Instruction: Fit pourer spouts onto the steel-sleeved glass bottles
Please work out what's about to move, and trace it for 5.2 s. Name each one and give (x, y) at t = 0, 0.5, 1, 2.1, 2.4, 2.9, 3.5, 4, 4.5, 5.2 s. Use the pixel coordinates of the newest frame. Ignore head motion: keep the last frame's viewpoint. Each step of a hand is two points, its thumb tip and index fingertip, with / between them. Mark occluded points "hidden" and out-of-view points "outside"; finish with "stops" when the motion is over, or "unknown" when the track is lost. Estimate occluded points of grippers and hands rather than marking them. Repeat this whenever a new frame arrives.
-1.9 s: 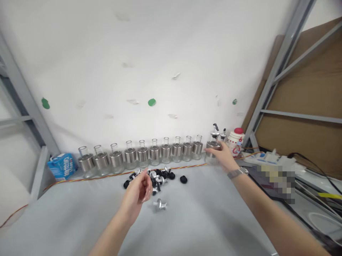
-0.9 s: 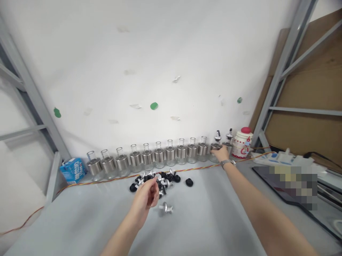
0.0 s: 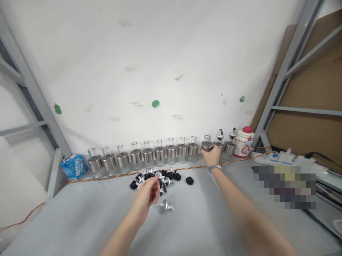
open steel-sleeved glass bottle: (207, 149) (183, 164) (176, 177) (170, 179) stops
silver pourer spout: (167, 206) (166, 206) (155, 181) (153, 172) (155, 173) (163, 178) (159, 176) (163, 179) stops
black pourer stopper: (190, 181) (190, 181) hidden (193, 158) (172, 187) (167, 194) stops
left hand: (159, 175)/(158, 188) (171, 221)/(171, 200) (161, 182)/(158, 178) (150, 169)/(155, 166) (153, 170)/(160, 167) (163, 177)/(169, 171) (159, 175)/(165, 172) (164, 177)/(169, 172) (163, 177)/(168, 173) (163, 177)/(167, 170)
right hand: (201, 148)/(211, 143) (182, 160)/(186, 158) (172, 186)/(176, 173) (195, 158)/(194, 158) (175, 187)/(170, 181) (171, 192)/(171, 189) (173, 189)/(170, 189) (173, 188)/(171, 188) (173, 196)/(169, 188) (171, 196)/(166, 194)

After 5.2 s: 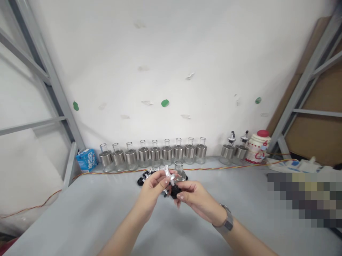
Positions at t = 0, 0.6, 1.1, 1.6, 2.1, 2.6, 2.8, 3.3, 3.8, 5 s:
silver pourer spout: (171, 178) (171, 177) (169, 176) (170, 177) (159, 169) (164, 174) (168, 177) (169, 180) (172, 181) (175, 182)
black pourer stopper: (175, 191) (175, 190) (176, 189) (176, 190) (181, 181) (182, 176) (179, 183) (178, 183) (180, 183) (181, 183)
left hand: (170, 176)/(175, 169) (169, 177)/(174, 169) (166, 175)/(172, 168) (168, 177)/(174, 171) (160, 170)/(163, 163) (161, 169)/(165, 168) (168, 174)/(171, 174) (173, 178)/(175, 173) (176, 182)/(178, 174) (177, 187)/(178, 179)
right hand: (177, 196)/(172, 193) (178, 192)/(172, 189) (175, 196)/(171, 187) (175, 195)/(172, 195) (184, 176)/(176, 179) (183, 182)/(182, 169) (181, 188)/(179, 177) (181, 189)/(180, 178) (179, 191)/(178, 183) (183, 188)/(178, 186)

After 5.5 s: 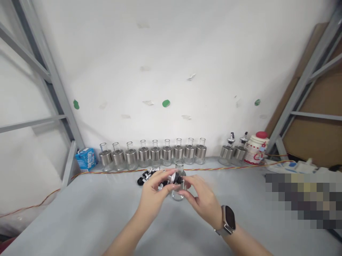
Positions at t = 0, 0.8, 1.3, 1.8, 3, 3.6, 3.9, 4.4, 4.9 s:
silver pourer spout: (173, 178) (176, 185) (178, 185) (180, 189) (177, 189) (177, 190) (177, 189) (181, 188) (174, 179)
black pourer stopper: (178, 179) (179, 195) (180, 193) (181, 195) (179, 195) (177, 194) (178, 192) (184, 184) (177, 174)
left hand: (175, 185)/(176, 171) (175, 186)/(182, 180) (175, 186)/(180, 180) (176, 187)/(186, 180) (180, 188)/(185, 180) (183, 194)/(185, 183) (181, 189)/(184, 180) (180, 193)/(181, 179) (176, 182)/(174, 175)
right hand: (183, 190)/(181, 179) (182, 189)/(178, 194) (184, 189)/(181, 198) (177, 202)/(182, 197) (175, 203)/(178, 198) (175, 200)/(173, 197) (174, 197)/(175, 196) (187, 174)/(185, 201) (182, 187)/(181, 182)

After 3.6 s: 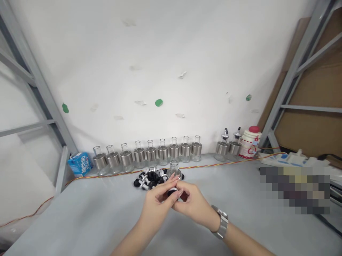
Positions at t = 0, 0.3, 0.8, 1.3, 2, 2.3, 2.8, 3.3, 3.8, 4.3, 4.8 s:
silver pourer spout: (173, 190) (173, 188) (176, 188) (170, 179) (174, 187) (175, 192) (177, 197) (175, 193) (176, 192) (175, 198) (175, 190)
black pourer stopper: (173, 193) (173, 192) (179, 183) (172, 173) (174, 182) (175, 186) (177, 190) (175, 184) (175, 183) (175, 188) (175, 182)
left hand: (179, 193)/(180, 182) (176, 188)/(179, 179) (175, 192)/(176, 178) (171, 182)/(169, 175) (173, 191)/(173, 187) (175, 194)/(174, 191) (172, 195)/(172, 201) (171, 190)/(173, 188) (172, 192)/(170, 192) (168, 194)/(169, 197) (173, 190)/(170, 188)
right hand: (171, 200)/(169, 197) (169, 197)/(170, 196) (182, 173)/(181, 200) (177, 187)/(176, 181) (179, 187)/(179, 186) (177, 192)/(180, 190) (177, 195)/(182, 196) (178, 189)/(180, 189) (179, 190)/(181, 189) (179, 194)/(182, 198) (180, 189)/(184, 195)

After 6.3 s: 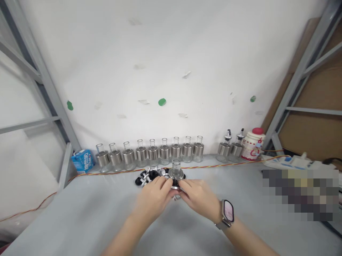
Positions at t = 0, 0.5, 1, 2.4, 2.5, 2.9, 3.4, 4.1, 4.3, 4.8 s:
silver pourer spout: (176, 191) (177, 206) (177, 202) (171, 187) (171, 187) (172, 185) (175, 181) (177, 187) stops
black pourer stopper: (175, 183) hidden hidden (177, 186) (176, 186) (178, 188) (179, 184) (179, 196) stops
left hand: (175, 191)/(172, 187) (171, 198)/(173, 203) (175, 197)/(175, 200) (171, 178)/(176, 185) (171, 178)/(175, 185) (168, 178)/(171, 180) (174, 190)/(177, 194) (174, 187)/(177, 201) (174, 188)/(175, 202) (174, 187)/(177, 200)
right hand: (180, 189)/(182, 193) (184, 201)/(187, 205) (183, 198)/(185, 203) (180, 188)/(171, 176) (179, 189)/(170, 180) (175, 193)/(175, 183) (180, 182)/(182, 191) (179, 186)/(180, 197) stops

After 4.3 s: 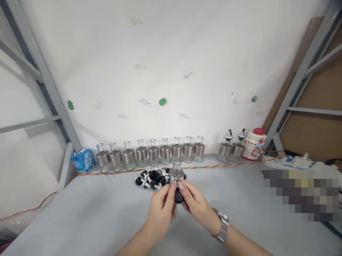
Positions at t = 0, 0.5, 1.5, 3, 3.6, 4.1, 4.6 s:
open steel-sleeved glass bottle: (177, 176) (177, 176) (177, 176) (177, 176) (177, 181) (198, 164) (193, 167)
left hand: (174, 188)/(175, 202) (174, 187)/(177, 200) (172, 194)/(175, 203) (143, 181)/(139, 191) (151, 176)/(147, 184) (161, 190)/(159, 187) (161, 180)/(156, 183)
right hand: (180, 186)/(179, 197) (180, 185)/(180, 196) (181, 196)/(179, 199) (184, 178)/(185, 190) (173, 185)/(179, 167) (193, 166)/(201, 156) (193, 165)/(201, 153)

